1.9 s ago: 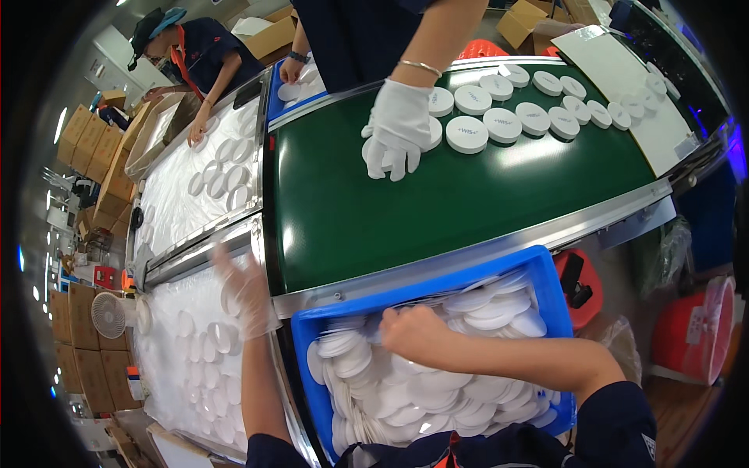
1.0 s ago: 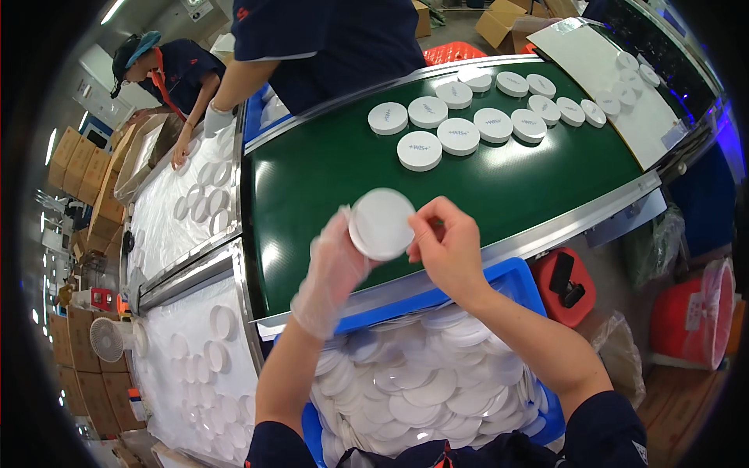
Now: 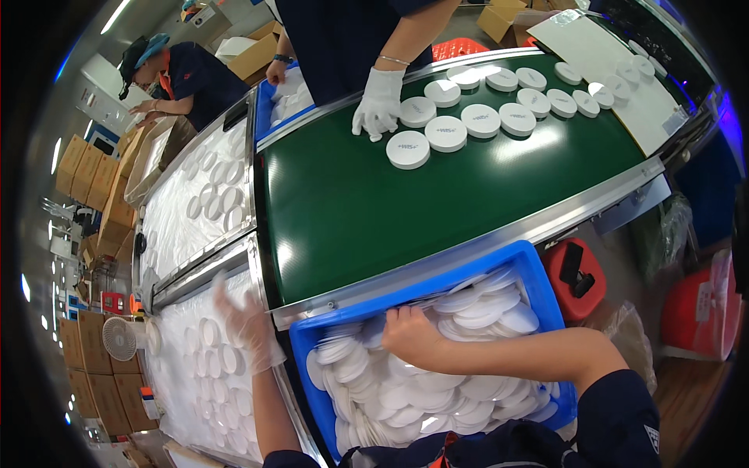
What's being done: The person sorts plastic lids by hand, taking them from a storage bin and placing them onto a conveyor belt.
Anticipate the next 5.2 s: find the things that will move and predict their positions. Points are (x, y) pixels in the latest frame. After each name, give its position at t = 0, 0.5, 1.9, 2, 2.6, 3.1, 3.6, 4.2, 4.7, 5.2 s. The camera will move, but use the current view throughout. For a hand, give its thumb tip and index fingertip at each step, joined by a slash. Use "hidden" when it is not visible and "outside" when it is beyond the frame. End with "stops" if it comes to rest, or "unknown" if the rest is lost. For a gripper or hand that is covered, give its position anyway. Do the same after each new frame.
white plastic lid: (231, 322) (240, 343) (240, 343) (240, 343) (240, 343) (275, 345) (252, 366) hidden hidden hidden
white plastic lid: (407, 149) (405, 151) (423, 339) (382, 358) (280, 392) (262, 430) (269, 408) hidden hidden hidden
thin white liner disc: hidden hidden (516, 313) (525, 325) (308, 360) hidden hidden hidden hidden hidden
white plastic lid: hidden hidden (274, 425) (274, 425) (274, 425) (274, 425) (280, 439) hidden hidden hidden
white plastic lid: hidden hidden (230, 377) (230, 377) (230, 377) (230, 377) (230, 377) (185, 405) hidden hidden
white plastic lid: hidden hidden (205, 351) (205, 351) (205, 351) (205, 351) (205, 351) (172, 382) hidden hidden
white plastic lid: hidden hidden hidden hidden hidden (235, 332) (217, 363) (166, 355) (159, 363) (159, 363)
white plastic lid: hidden hidden hidden hidden hidden hidden (199, 350) (162, 332) (166, 327) (166, 327)
left hand: (244, 297)/(223, 282) (406, 165)/(371, 138) (439, 302)/(380, 254) (397, 313)/(351, 273) (291, 362)/(296, 353) (299, 395)/(278, 382) (312, 372)/(294, 354) (196, 346)/(183, 338) (173, 379)/(170, 377) (241, 445)/(216, 439)
right hand: (396, 336)/(398, 330) (402, 337)/(407, 334) (549, 309)/(547, 306) (547, 315)/(546, 313) (386, 387)/(397, 376) (290, 356)/(244, 322) (267, 360)/(226, 357) (282, 366)/(238, 348) (396, 380)/(347, 354) (459, 411)/(429, 376)

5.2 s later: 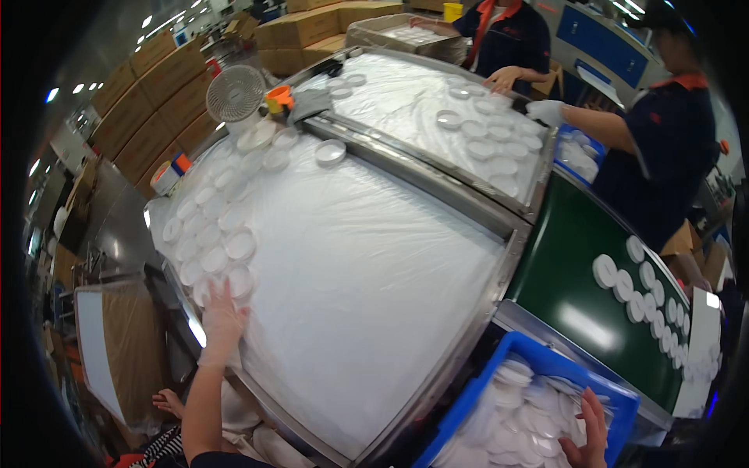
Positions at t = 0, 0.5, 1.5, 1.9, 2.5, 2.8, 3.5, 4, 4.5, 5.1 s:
white plastic lid: (605, 270) (605, 270) (556, 348) (557, 354) (569, 374) (568, 392) (327, 325) (370, 368) stops
white plastic lid: hidden hidden (660, 315) (660, 315) (660, 315) (660, 315) (660, 315) (654, 304) (632, 357) (496, 352)
thin white liner disc: hidden hidden (534, 396) (546, 400) (580, 418) (573, 393) hidden hidden hidden hidden
thin white liner disc: hidden hidden hidden hidden hidden hidden hidden (624, 381) (600, 348) hidden
left hand: (247, 310)/(227, 278) (272, 237)/(251, 216) (575, 334)/(580, 326) (574, 338)/(578, 333) (581, 360)/(578, 355) (576, 378)/(570, 365) (324, 300)/(301, 278) (628, 304)/(631, 277) (607, 340)/(603, 323) (629, 323)/(638, 290)
right hand: (564, 435)/(584, 401) (549, 453)/(568, 427) (544, 414)/(548, 412) (550, 427)/(560, 420) (595, 420)/(595, 419) (577, 415)/(583, 413) (556, 456)/(560, 453) (631, 390)/(627, 394) (617, 397)/(624, 403) (570, 438)/(568, 437)

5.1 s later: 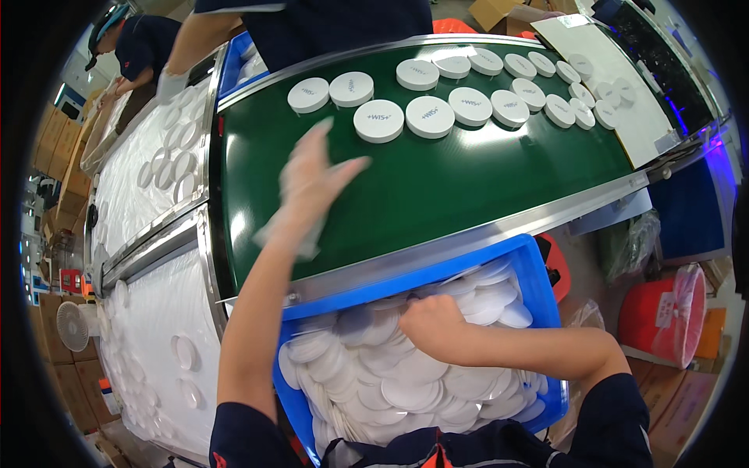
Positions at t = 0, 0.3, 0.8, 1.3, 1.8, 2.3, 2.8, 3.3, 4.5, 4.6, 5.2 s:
white plastic lid: (378, 121) (391, 165) (219, 283) (198, 434) stops
white plastic lid: (429, 116) (429, 116) (429, 116) (429, 116) (448, 206) (207, 353) (203, 386) (203, 386) (203, 386) (203, 386) hidden
white plastic lid: (469, 105) (469, 105) (469, 105) (469, 105) (469, 105) (469, 105) (456, 102) (358, 353) (380, 386) (410, 379) (220, 346)
thin white liner disc: hidden (408, 266) (217, 280) hidden hidden hidden hidden hidden hidden hidden hidden
thin white liner disc: hidden hidden hidden hidden (443, 208) (207, 352) hidden hidden hidden hidden hidden
thin white liner disc: hidden hidden hidden hidden hidden hidden hidden hidden (426, 384) (413, 375) (224, 338)
left hand: (351, 163)/(321, 125) (373, 141)/(380, 142) (219, 278)/(216, 265) (297, 208)/(270, 174) (407, 175)/(429, 180) (195, 346)/(193, 334) (448, 134)/(435, 86) (291, 315)/(340, 271) (345, 356)/(372, 327) (383, 359)/(395, 328) (203, 331)/(208, 331)
right hand: (420, 329)/(419, 328) (442, 274)/(446, 273) (431, 374)/(437, 358) (448, 373)/(452, 367) (467, 210)/(478, 217) (450, 376)/(445, 368) (432, 379)/(430, 375) (427, 363)/(420, 352) (435, 353)/(450, 348) (427, 349)/(435, 348) (451, 396)/(439, 391)

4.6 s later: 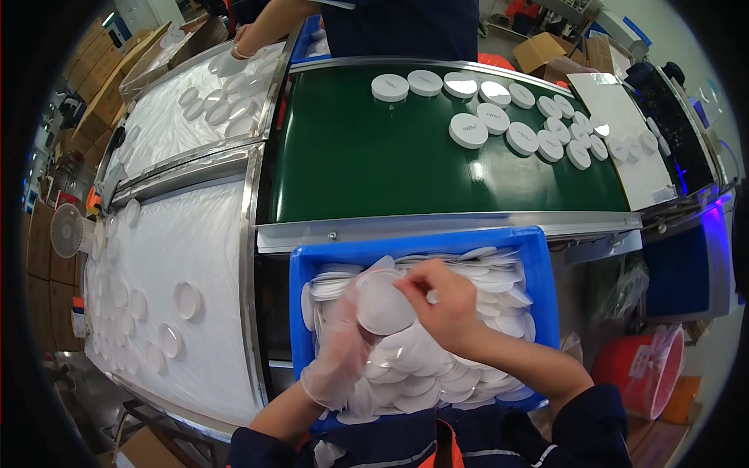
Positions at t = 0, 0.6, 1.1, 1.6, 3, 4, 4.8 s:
white plastic lid: (383, 302) (213, 270) (191, 290) (191, 290) hidden hidden hidden
white plastic lid: (468, 130) (468, 130) (468, 130) (466, 194) (265, 267) hidden hidden
white plastic lid: (493, 118) (493, 118) (493, 118) (493, 118) (463, 219) (242, 248) (242, 248)
white plastic lid: (522, 138) (522, 138) (522, 138) (522, 138) (522, 138) (522, 138) (313, 213)
thin white liner disc: (385, 304) (216, 271) hidden hidden hidden hidden hidden
thin white liner disc: hidden hidden (413, 257) (455, 203) hidden hidden hidden
thin white liner disc: hidden hidden hidden hidden hidden (423, 286) (299, 215)
left hand: (362, 289)/(376, 271) (199, 258)/(202, 261) (370, 172)/(356, 134) (445, 171)/(456, 178) (430, 215)/(429, 202) (412, 153)/(405, 114) (290, 202)/(299, 194)
right hand: (400, 285)/(408, 281) (411, 360)/(401, 353) (438, 260)/(438, 260) (474, 210)/(484, 216) (452, 242)/(464, 249) (448, 295)/(450, 296) (447, 346)/(457, 330)

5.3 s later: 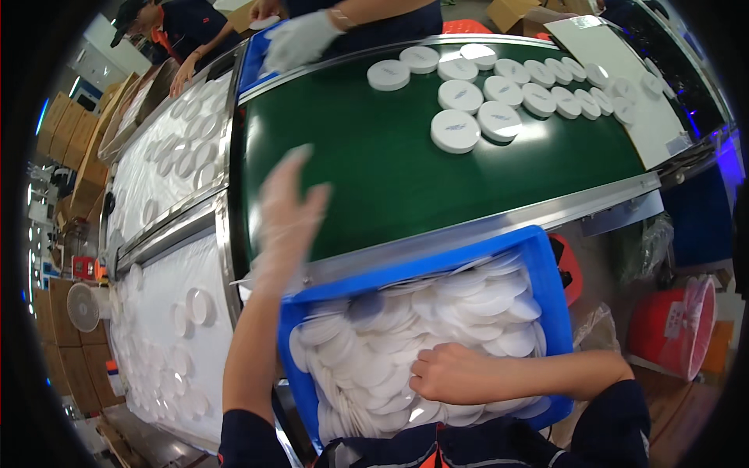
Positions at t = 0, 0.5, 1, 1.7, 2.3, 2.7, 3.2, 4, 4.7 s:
white plastic lid: (454, 130) (446, 221) (203, 319) (184, 324) (184, 324) (184, 324) hidden hidden hidden
white plastic lid: (499, 121) (499, 121) (499, 121) (478, 127) (393, 287) (225, 339) (191, 324) stops
white plastic lid: (460, 97) (460, 97) (460, 97) (460, 97) (460, 97) (460, 97) (460, 97) (410, 215) (303, 333)
thin white liner disc: hidden (447, 220) (204, 318) hidden hidden hidden hidden hidden hidden
thin white liner disc: hidden hidden hidden (441, 292) (398, 278) (226, 336) hidden hidden hidden
left hand: (316, 191)/(297, 155) (404, 184)/(429, 184) (197, 325)/(197, 309) (496, 149)/(494, 106) (378, 260)/(388, 248) (216, 337)/(208, 318) (276, 210)/(253, 188) (331, 200)/(389, 177) (301, 328)/(286, 301)
right hand: (432, 387)/(431, 380) (475, 227)/(481, 240) (423, 368)/(421, 357) (479, 284)/(478, 279) (425, 304)/(446, 308) (419, 381)/(424, 364) (423, 368)/(424, 357) (424, 362)/(427, 353) (442, 351)/(465, 347)

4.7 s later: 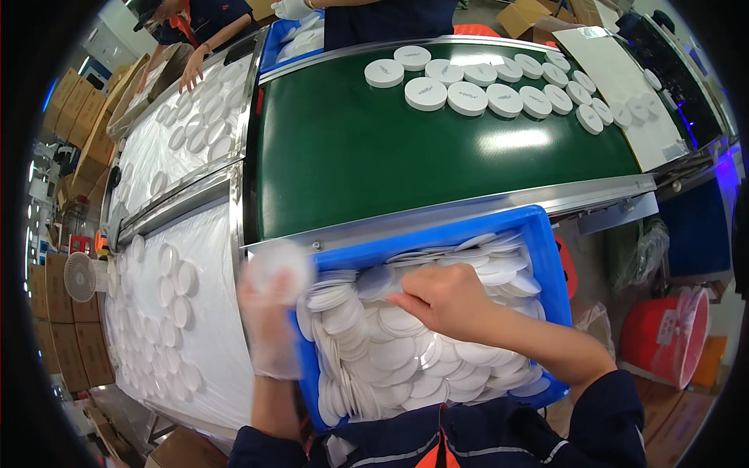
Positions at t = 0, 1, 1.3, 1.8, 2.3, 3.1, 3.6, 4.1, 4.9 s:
white plastic lid: (279, 271) (210, 317) (210, 317) hidden hidden hidden hidden hidden hidden
white plastic lid: (425, 94) (365, 141) (368, 240) (217, 287) (216, 281) (216, 281) hidden hidden hidden
white plastic lid: (467, 98) (467, 98) (467, 98) (467, 98) (467, 98) (265, 277) (214, 286) stops
white plastic lid: (504, 99) (504, 99) (504, 99) (504, 99) (504, 99) (504, 99) (504, 99) (453, 152) (249, 322)
thin white liner disc: hidden hidden (364, 244) (217, 287) hidden hidden hidden hidden hidden
thin white liner disc: hidden hidden hidden hidden hidden hidden hidden (470, 179) (250, 313)
left hand: (281, 277)/(271, 255) (349, 139)/(361, 127) (339, 241)/(344, 220) (204, 286)/(206, 277) (427, 135)/(408, 97) (251, 267)/(259, 252) (331, 202)/(314, 162) (425, 141)/(441, 136) (237, 310)/(248, 292)
right hand: (397, 304)/(418, 303) (392, 327)/(392, 322) (383, 232)/(395, 239) (417, 343)/(415, 332) (421, 321)/(421, 315) (426, 322)/(441, 312) (442, 345)/(441, 339) (482, 202)/(488, 210) (447, 349)/(471, 334)

